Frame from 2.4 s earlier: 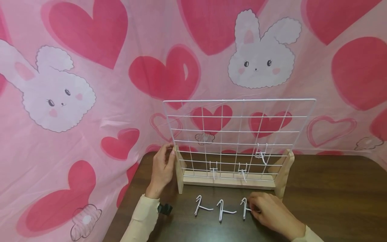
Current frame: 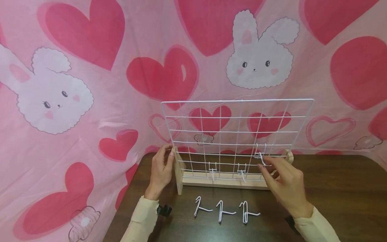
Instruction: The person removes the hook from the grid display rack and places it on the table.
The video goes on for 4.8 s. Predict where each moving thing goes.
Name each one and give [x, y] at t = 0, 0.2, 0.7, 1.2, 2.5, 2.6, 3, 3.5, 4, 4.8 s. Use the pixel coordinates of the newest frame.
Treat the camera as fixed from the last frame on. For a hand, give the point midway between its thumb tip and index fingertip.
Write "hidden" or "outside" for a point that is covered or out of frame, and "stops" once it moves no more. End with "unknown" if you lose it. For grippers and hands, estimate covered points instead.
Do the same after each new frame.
white wire hook: [260, 154] [260, 154] [261, 153] [262, 150] hidden hidden [263, 182] [263, 198] [265, 204] [267, 210]

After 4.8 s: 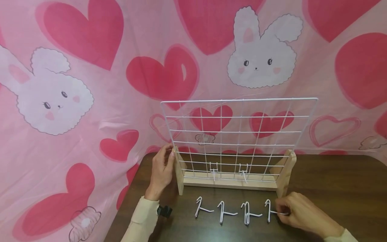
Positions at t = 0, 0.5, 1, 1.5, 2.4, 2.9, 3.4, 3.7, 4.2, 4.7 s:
right hand: [284, 219] [284, 221] [284, 222] [267, 213] [223, 188] [213, 185] [211, 182] [214, 182] [215, 182] [216, 179]

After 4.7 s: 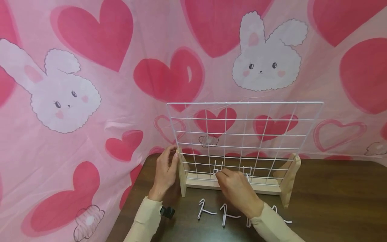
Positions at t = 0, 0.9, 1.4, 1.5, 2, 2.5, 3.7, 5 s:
white wire hook: [218, 169] [214, 170] [208, 180] [208, 184] [206, 197] [205, 212] [204, 230] [204, 233]
right hand: [219, 180] [217, 184] [218, 195] [219, 197] [220, 210] [219, 224] [216, 238] outside

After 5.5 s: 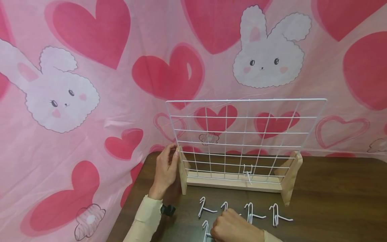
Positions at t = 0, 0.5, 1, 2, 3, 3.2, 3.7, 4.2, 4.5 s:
right hand: outside outside outside [217, 233] [234, 206] [238, 200] [244, 187] [247, 182] [248, 182]

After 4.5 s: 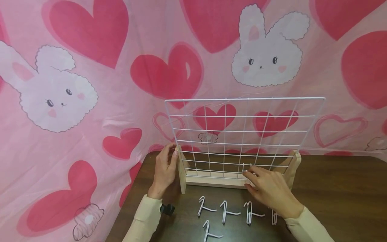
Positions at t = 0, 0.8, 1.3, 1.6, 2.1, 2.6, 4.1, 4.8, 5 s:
white wire hook: [246, 169] [246, 170] [247, 171] [247, 170] [247, 167] [246, 176] [234, 218] [238, 228] [239, 230]
right hand: [247, 181] [250, 183] [252, 184] [253, 182] [252, 178] [254, 190] [244, 231] [250, 241] outside

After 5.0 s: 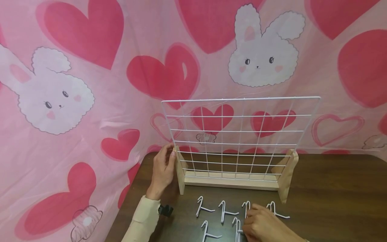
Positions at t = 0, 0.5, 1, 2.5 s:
right hand: outside outside [251, 241] [249, 229]

